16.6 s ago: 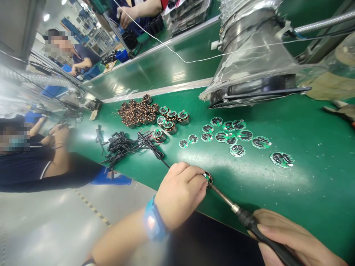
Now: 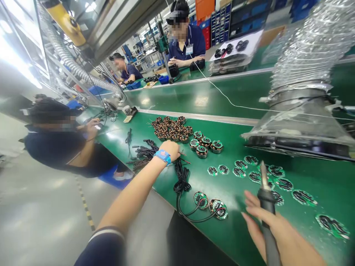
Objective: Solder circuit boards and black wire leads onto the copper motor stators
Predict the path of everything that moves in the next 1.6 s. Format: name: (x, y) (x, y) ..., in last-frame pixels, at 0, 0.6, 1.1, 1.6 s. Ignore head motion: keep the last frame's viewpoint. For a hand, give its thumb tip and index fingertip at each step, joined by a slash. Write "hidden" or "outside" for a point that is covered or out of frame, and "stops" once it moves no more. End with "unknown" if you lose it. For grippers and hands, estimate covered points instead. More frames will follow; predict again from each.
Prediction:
soldering iron: (266, 199) (220, 139) (257, 173) (351, 257)
copper stator with circuit board: (217, 146) (215, 147) (237, 180) (284, 251)
left hand: (184, 153)/(180, 151) (168, 152)/(168, 150) (155, 138)/(154, 137) unknown
right hand: (250, 218)/(242, 206) (210, 150)/(209, 144) unknown

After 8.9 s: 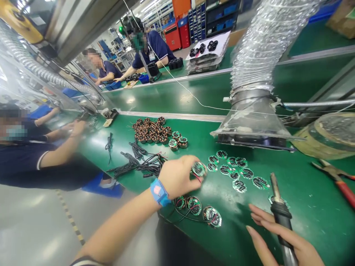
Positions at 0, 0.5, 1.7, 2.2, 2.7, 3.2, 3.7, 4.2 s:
soldering iron: (281, 213) (240, 188) (287, 259) (283, 259) (279, 259) (275, 260) (275, 259) outside
copper stator with circuit board: (199, 171) (225, 202) stops
bundled black wire lead: hidden (165, 170) (174, 183) (175, 183) (173, 185) stops
left hand: (200, 175)/(197, 161) (197, 180)/(202, 185) (227, 205)/(230, 209) (226, 205)/(232, 209) (226, 205)/(231, 209) (227, 205)/(230, 207) (227, 206)/(230, 209) (225, 204)/(229, 208)
right hand: (248, 229)/(256, 218) (229, 205)/(223, 200) outside/(293, 261) unknown

